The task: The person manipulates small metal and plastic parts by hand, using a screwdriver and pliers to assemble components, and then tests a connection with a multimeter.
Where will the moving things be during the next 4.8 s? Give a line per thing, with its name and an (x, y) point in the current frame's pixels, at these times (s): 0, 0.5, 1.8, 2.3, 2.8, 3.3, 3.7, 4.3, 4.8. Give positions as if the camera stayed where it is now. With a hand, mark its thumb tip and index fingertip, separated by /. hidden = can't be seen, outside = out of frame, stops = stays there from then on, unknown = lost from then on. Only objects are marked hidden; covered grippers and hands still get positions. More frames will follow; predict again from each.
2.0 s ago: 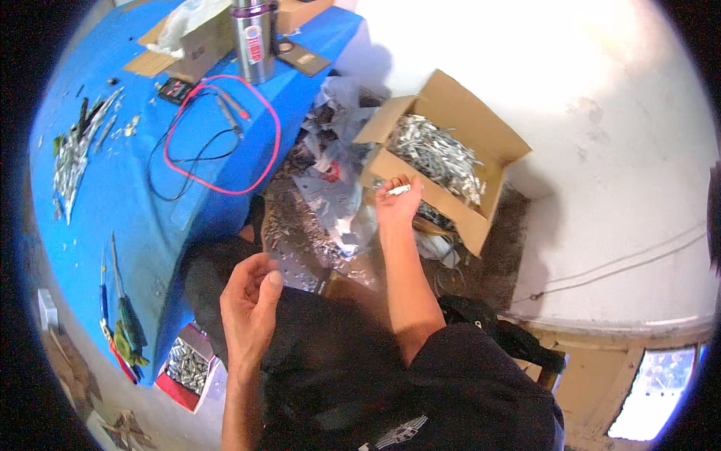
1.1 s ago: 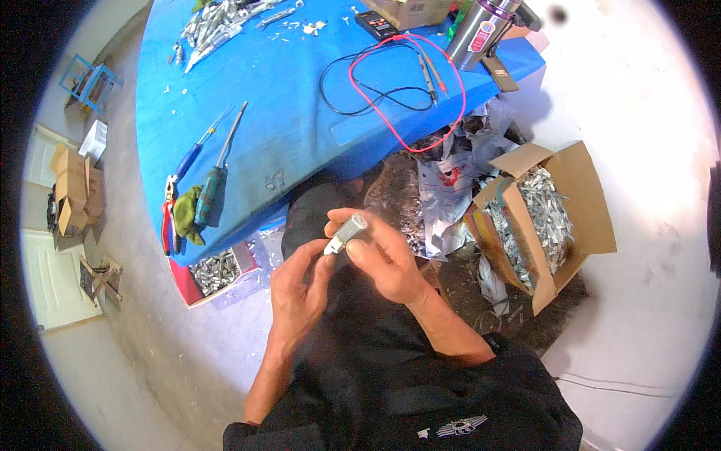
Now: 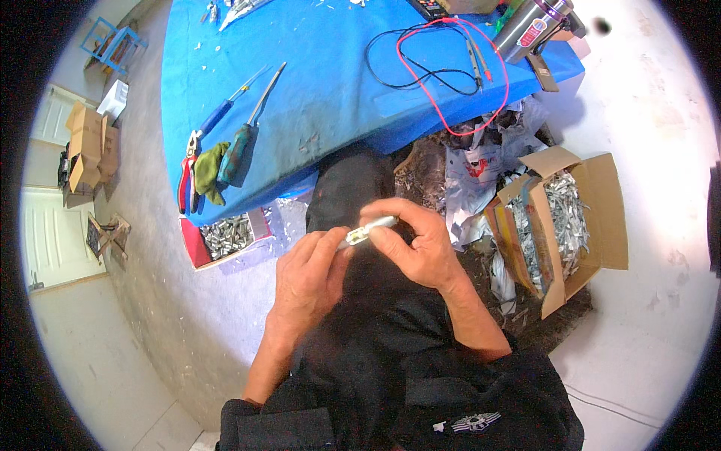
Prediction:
small silver metal-cased component: (382, 223) (359, 237) (303, 234) (302, 220) (311, 224) (310, 232) (307, 237) (308, 240) (303, 228)
white plastic housing: (355, 237) (341, 243) (291, 240) (308, 241) (265, 238) (280, 231) (275, 237) (278, 243) (273, 229)
small white cap with metal pins: hidden hidden hidden (291, 223) (297, 225) (300, 232) (296, 240) (297, 241) (295, 228)
left hand: (347, 252)/(343, 232) (334, 260)/(325, 240) (293, 250)/(282, 258) (310, 247)/(314, 252) (272, 240)/(277, 237) (291, 232)/(293, 236) (287, 238)/(287, 238) (288, 243)/(288, 243) (284, 231)/(287, 232)
right hand: (374, 234)/(371, 207) (359, 248)/(354, 222) (301, 246)/(309, 232) (298, 229)/(307, 215) (304, 235)/(309, 218) (313, 235)/(308, 221) (309, 244)/(301, 224) (310, 250)/(304, 230) (304, 240)/(299, 217)

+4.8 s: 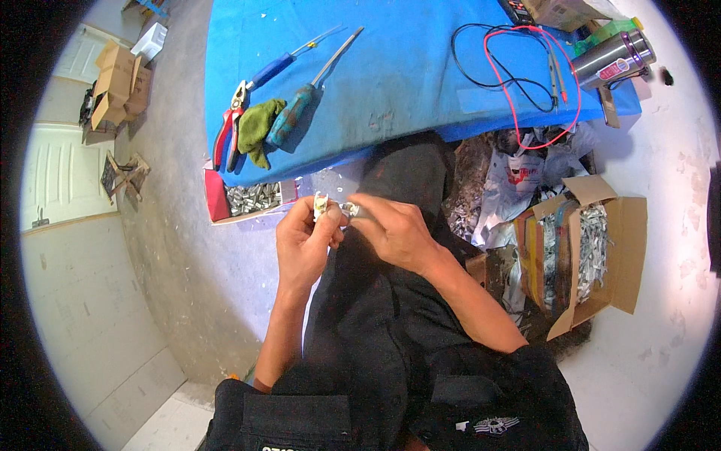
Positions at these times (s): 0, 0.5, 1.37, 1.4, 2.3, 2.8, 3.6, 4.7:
small silver metal-cased component: (354, 210) (378, 161) (378, 99) stops
white plastic housing: (321, 205) (301, 187) (218, 145) (220, 142) (430, 142) (503, 202) hidden hidden
teal-handled screwdriver: (296, 109) (296, 109) (296, 109) (296, 109) (296, 109) (296, 109) (301, 107) (278, 119)
small white cap with metal pins: (345, 209) (362, 157) (360, 91) (361, 89) (355, 87) (355, 87) (355, 87) (360, 91)
left hand: (333, 210)/(336, 211) (310, 190)/(311, 185) (230, 154)/(231, 130) (231, 152)/(233, 127) (361, 181)/(348, 141) (338, 162)/(336, 148) (300, 136)/(295, 124) (275, 135)/(262, 116)
right hand: (354, 223)/(353, 198) (373, 168)/(374, 149) (372, 105)/(378, 77) (371, 104)/(379, 75) (444, 132)/(429, 128) (513, 192)/(505, 195) (540, 155)/(534, 150) (375, 104)/(371, 89)

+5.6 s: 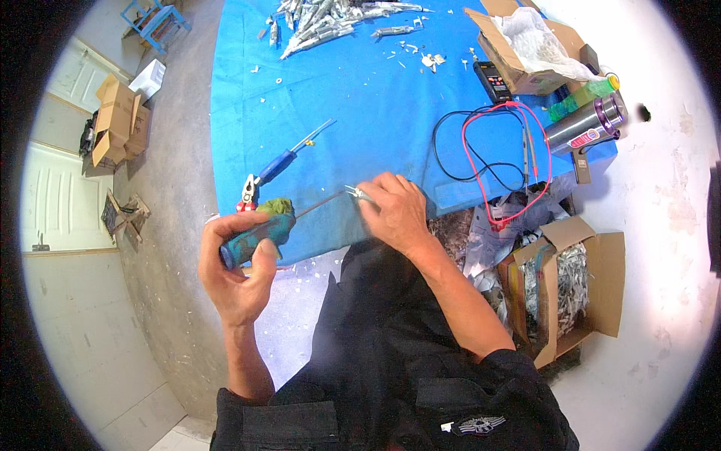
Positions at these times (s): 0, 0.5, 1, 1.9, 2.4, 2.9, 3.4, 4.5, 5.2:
teal-handled screwdriver: (264, 235) (269, 235) (287, 200) (320, 174) (338, 163) (384, 133) (417, 134) (435, 186) (413, 185)
left hand: (262, 244)/(249, 221) (270, 245)/(257, 224) (291, 204)/(289, 185) (328, 181)/(306, 163) (241, 205)/(229, 187) (281, 227)/(270, 211) (347, 201)/(347, 195) (342, 205)/(347, 199) (341, 206)/(343, 202)
right hand: (365, 201)/(364, 192) (364, 203)/(362, 192) (364, 201)/(361, 193) (301, 214)/(306, 162) (293, 170)/(310, 168) (332, 139)/(344, 145) (364, 133)/(370, 137) (372, 172)/(385, 177) (351, 171)/(367, 179)

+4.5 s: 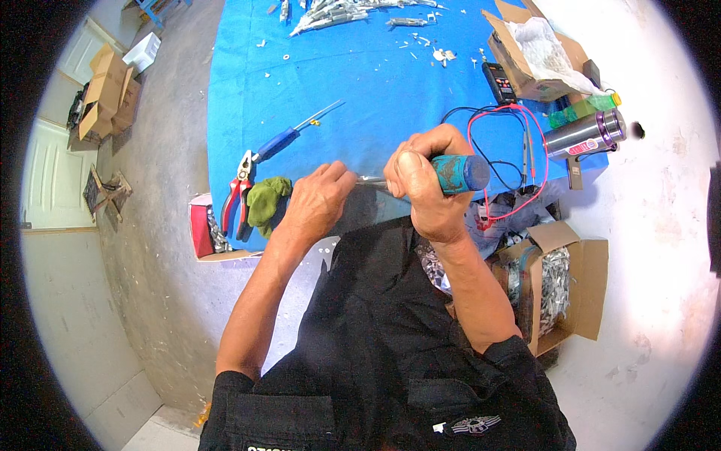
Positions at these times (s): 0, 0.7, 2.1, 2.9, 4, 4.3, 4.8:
teal-handled screwdriver: (452, 175) (429, 171) (418, 146) (396, 123) (365, 135) stops
red-handled pliers: (239, 189) (239, 189) (239, 189) (239, 187) (364, 150) (371, 160) hidden
left hand: (343, 189)/(349, 183) (342, 190)/(344, 186) (345, 187)/(345, 187) (241, 224)/(217, 196) (326, 220)/(303, 131) (326, 215)/(312, 131) unknown
right hand: (394, 154)/(406, 160) (371, 150)/(387, 161) (364, 129)/(378, 140) (350, 111)/(372, 128) (319, 141)/(339, 120) (329, 132)/(339, 112) (332, 126)/(355, 139)

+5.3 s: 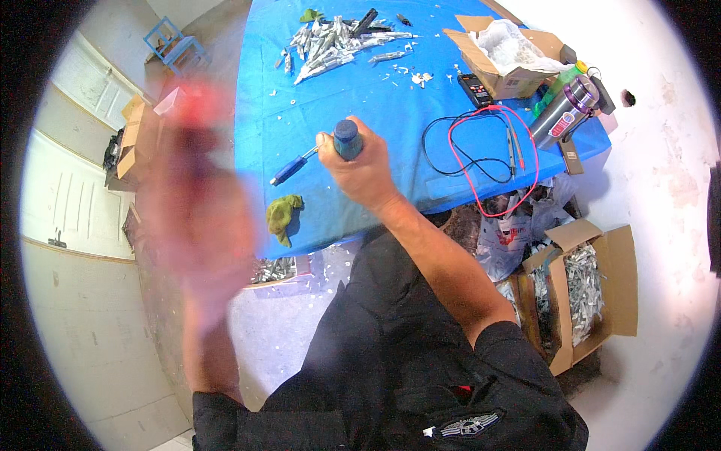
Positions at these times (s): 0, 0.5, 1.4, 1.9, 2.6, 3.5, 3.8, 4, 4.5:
teal-handled screwdriver: (348, 141) (443, 121) (388, 163) (379, 181) (372, 180) (389, 158) stops
red-handled pliers: (194, 124) (227, 174) (260, 186) (256, 185) stops
small white cap with metal pins: (351, 190) (351, 190) (351, 190) (351, 190) (352, 191) (338, 237) (338, 237) hidden hidden
left hand: (228, 160)/(200, 103) (239, 209)/(223, 178) (268, 207)/(251, 195) stops
right hand: (317, 139)/(336, 147) (406, 101)/(414, 117) (383, 174)/(395, 159) (358, 195)/(357, 183) (358, 198)/(358, 191) (386, 166)/(386, 145) (352, 193)/(353, 179) (334, 246)/(335, 236) (340, 196)/(337, 182)

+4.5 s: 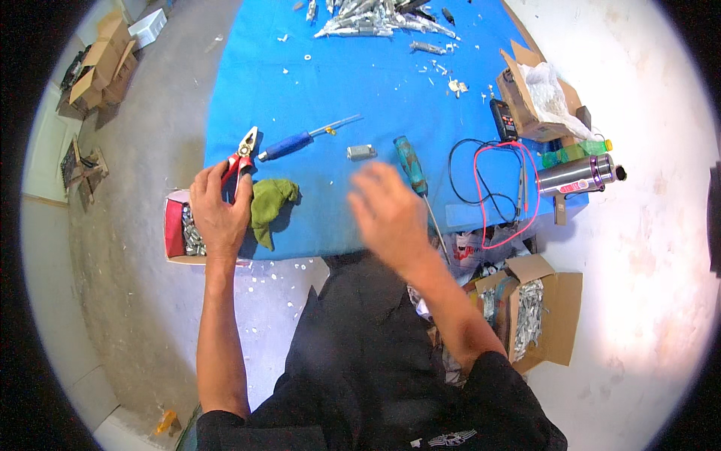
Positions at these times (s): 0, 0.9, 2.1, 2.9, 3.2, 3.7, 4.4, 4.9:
small silver metal-cased component: (360, 152) (372, 267) (371, 318) (370, 326) (371, 327) (371, 327) (365, 321) (363, 325)
red-handled pliers: (240, 161) (239, 165) (274, 193) stops
left hand: (243, 179)/(226, 163) (221, 168)/(212, 161) (356, 318)/(358, 312) (357, 329)/(355, 325) (361, 332)/(358, 329) (350, 330)/(351, 328) (353, 331)/(354, 319) (347, 328)/(347, 321)
right hand: (354, 200)/(356, 182) (368, 281)/(365, 258) (376, 324)/(362, 310) (377, 324)/(354, 319) (378, 324)/(355, 321) (380, 320)/(354, 329) (370, 325)/(355, 314) (360, 330)/(353, 316)

